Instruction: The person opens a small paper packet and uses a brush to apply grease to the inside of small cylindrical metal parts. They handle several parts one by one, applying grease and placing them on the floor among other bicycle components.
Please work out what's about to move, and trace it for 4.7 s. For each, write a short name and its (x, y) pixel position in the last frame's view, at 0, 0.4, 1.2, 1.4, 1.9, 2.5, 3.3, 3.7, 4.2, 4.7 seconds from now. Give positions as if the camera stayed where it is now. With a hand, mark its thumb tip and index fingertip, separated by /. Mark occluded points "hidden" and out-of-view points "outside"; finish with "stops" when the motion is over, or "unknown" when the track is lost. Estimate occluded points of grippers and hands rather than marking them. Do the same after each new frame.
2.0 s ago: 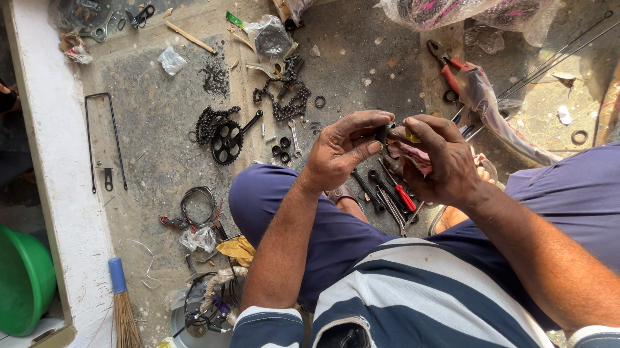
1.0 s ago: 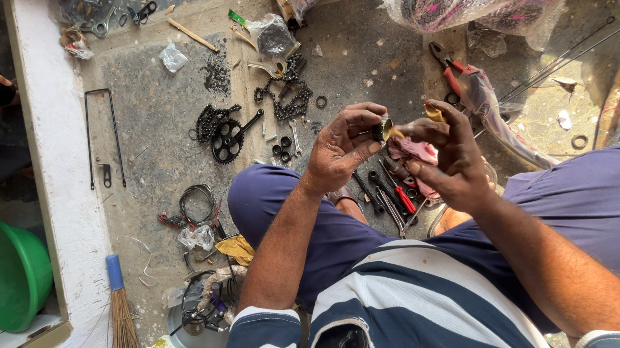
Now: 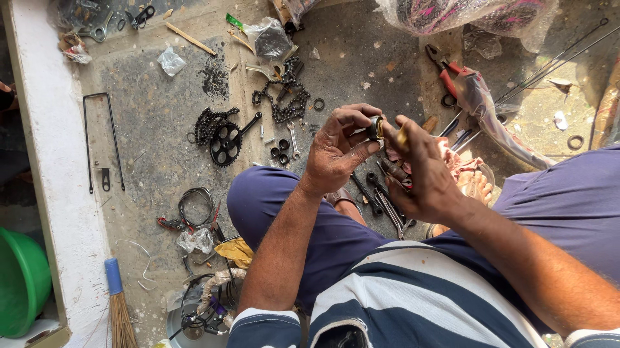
small black metal bearing cup: (376, 129) (380, 129) (379, 130) (375, 131) (375, 130) (368, 123) (366, 131) (364, 136) (367, 135) (372, 132)
left hand: (376, 148)/(367, 124) (374, 149)/(371, 131) (371, 150)/(369, 130) (370, 147)/(365, 131) (367, 146)/(366, 117) (361, 140)/(361, 115) (357, 138)/(363, 114) (351, 116)/(368, 139) (356, 118)/(376, 131) (367, 149)/(366, 132)
right hand: (391, 174)/(410, 124) (393, 164)/(417, 118) (395, 168)/(416, 121) (399, 176)/(420, 120) (393, 169)/(426, 119) (398, 171)/(429, 109) (437, 182)/(426, 104) (386, 180)/(381, 131) (382, 175)/(392, 125) (420, 183)/(398, 124)

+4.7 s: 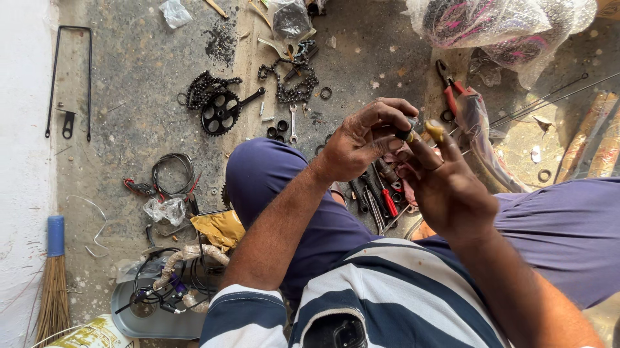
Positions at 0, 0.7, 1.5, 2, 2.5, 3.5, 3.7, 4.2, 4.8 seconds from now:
small black metal bearing cup: (408, 127) (407, 134) (259, 160) hidden hidden hidden hidden hidden hidden
small black metal bearing cup: (272, 132) (272, 132) (272, 132) (272, 132) (280, 141) (443, 113) (435, 104) (440, 112) (456, 122)
left hand: (398, 143)/(403, 125) (394, 139)/(394, 111) (267, 163)/(253, 154) (279, 147)/(268, 136) (284, 144)/(268, 136) (421, 128)/(425, 102) (418, 124)/(422, 99) (420, 130)/(428, 103) (426, 147)/(439, 118)
right hand: (456, 183)/(434, 124) (443, 193)/(508, 109) unknown

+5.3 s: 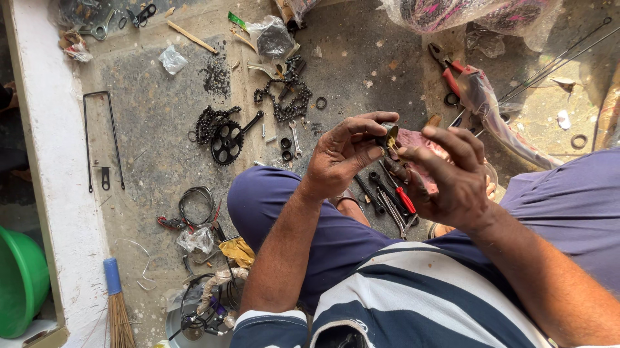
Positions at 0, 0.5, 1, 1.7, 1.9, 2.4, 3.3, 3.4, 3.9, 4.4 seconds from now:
small black metal bearing cup: (387, 135) (385, 137) (390, 137) (385, 136) (384, 138) (381, 139) (363, 134) (354, 138) (352, 145) (358, 147)
left hand: (379, 153)/(383, 132) (380, 154)/(380, 129) (381, 154)/(384, 137) (379, 155)/(376, 131) (377, 154)/(378, 135) (378, 156)/(374, 134) (371, 150)/(361, 124) (368, 152)/(360, 124) (366, 160)/(366, 126) (366, 162)/(364, 137)
right hand: (409, 167)/(418, 147) (415, 181)/(440, 116) (401, 170)/(422, 126) (400, 172)/(434, 124) (401, 179)/(424, 122) (399, 177)/(428, 129) (411, 197)/(428, 122) (412, 198)/(437, 121) (392, 173)/(393, 146) (398, 196)/(423, 123)

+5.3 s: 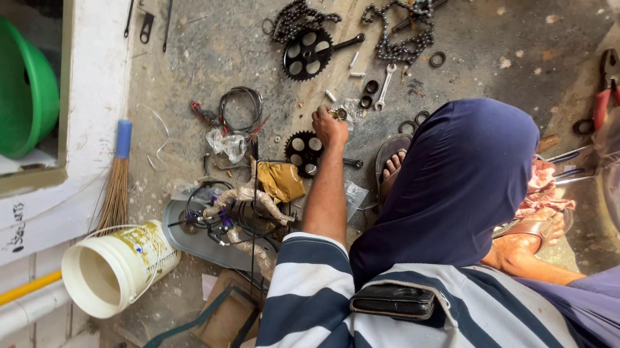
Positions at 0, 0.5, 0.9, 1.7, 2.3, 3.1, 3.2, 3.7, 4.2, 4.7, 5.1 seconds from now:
small black metal bearing cup: (365, 102) (365, 102) (372, 96) (608, 179) (604, 183) (598, 170) (606, 180) (619, 192) (616, 205) stops
left hand: (340, 120)/(329, 109) (372, 115)/(359, 103) (381, 96)/(371, 89) (589, 177)/outside (592, 194)/(608, 164) (581, 184)/(602, 156) (583, 189)/(605, 161) (588, 199)/outside (583, 208)/outside (583, 215)/(619, 183) (578, 211)/(619, 185)
right hand: (583, 264)/(602, 230) (577, 260)/outside outside (554, 258)/outside (576, 234)/outside (571, 276)/outside (566, 273)/outside (567, 230)/outside (590, 247)/outside (577, 264)/outside (601, 257)/outside

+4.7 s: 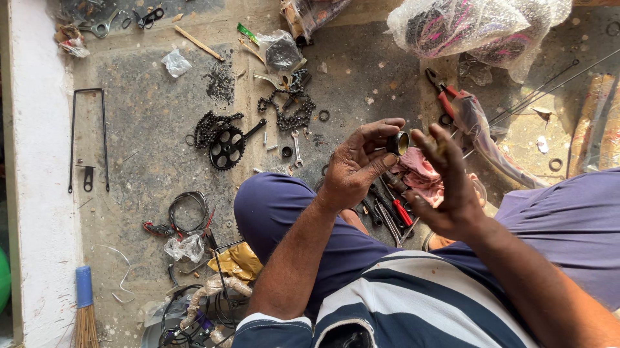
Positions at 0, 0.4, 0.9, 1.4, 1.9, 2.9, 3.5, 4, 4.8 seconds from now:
left hand: (391, 159)/(392, 131) (391, 158)/(395, 132) (391, 158)/(386, 134) (392, 160)/(390, 134) (394, 164)/(397, 141) (390, 162)/(387, 138) (391, 166)/(389, 145) stops
right hand: (412, 191)/(436, 135) (414, 178)/(449, 126) (403, 187)/(418, 146) (402, 187)/(411, 151) (412, 189)/(430, 142) (420, 195)/(437, 132) (407, 186)/(432, 138) (399, 197)/(416, 148) (414, 186)/(429, 148)

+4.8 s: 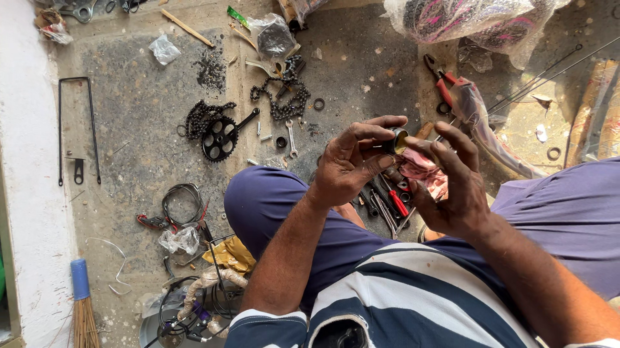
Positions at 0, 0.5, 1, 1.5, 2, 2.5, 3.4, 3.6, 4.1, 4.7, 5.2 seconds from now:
small black metal bearing cup: (395, 141) (392, 141) (392, 138) (395, 141) (387, 136) (375, 144) (385, 141) (380, 136) (258, 107) (271, 170) hidden
left hand: (388, 160)/(387, 137) (388, 158)/(385, 145) (388, 159)/(384, 136) (385, 158)/(383, 139) (382, 155)/(382, 125) (360, 128)/(384, 133) (379, 154)/(385, 131) (376, 153)/(375, 129) (274, 133)/(251, 103) (277, 172)/(263, 166) (294, 150)/(282, 143)
right hand: (412, 180)/(428, 141) (406, 184)/(424, 141) (413, 168)/(406, 127) (408, 182)/(431, 140) (455, 203)/(439, 122) (400, 185)/(401, 139) (400, 204)/(415, 130) (468, 187)/(419, 129) (457, 162)/(457, 117) (458, 149)/(467, 130) (441, 171)/(465, 121)

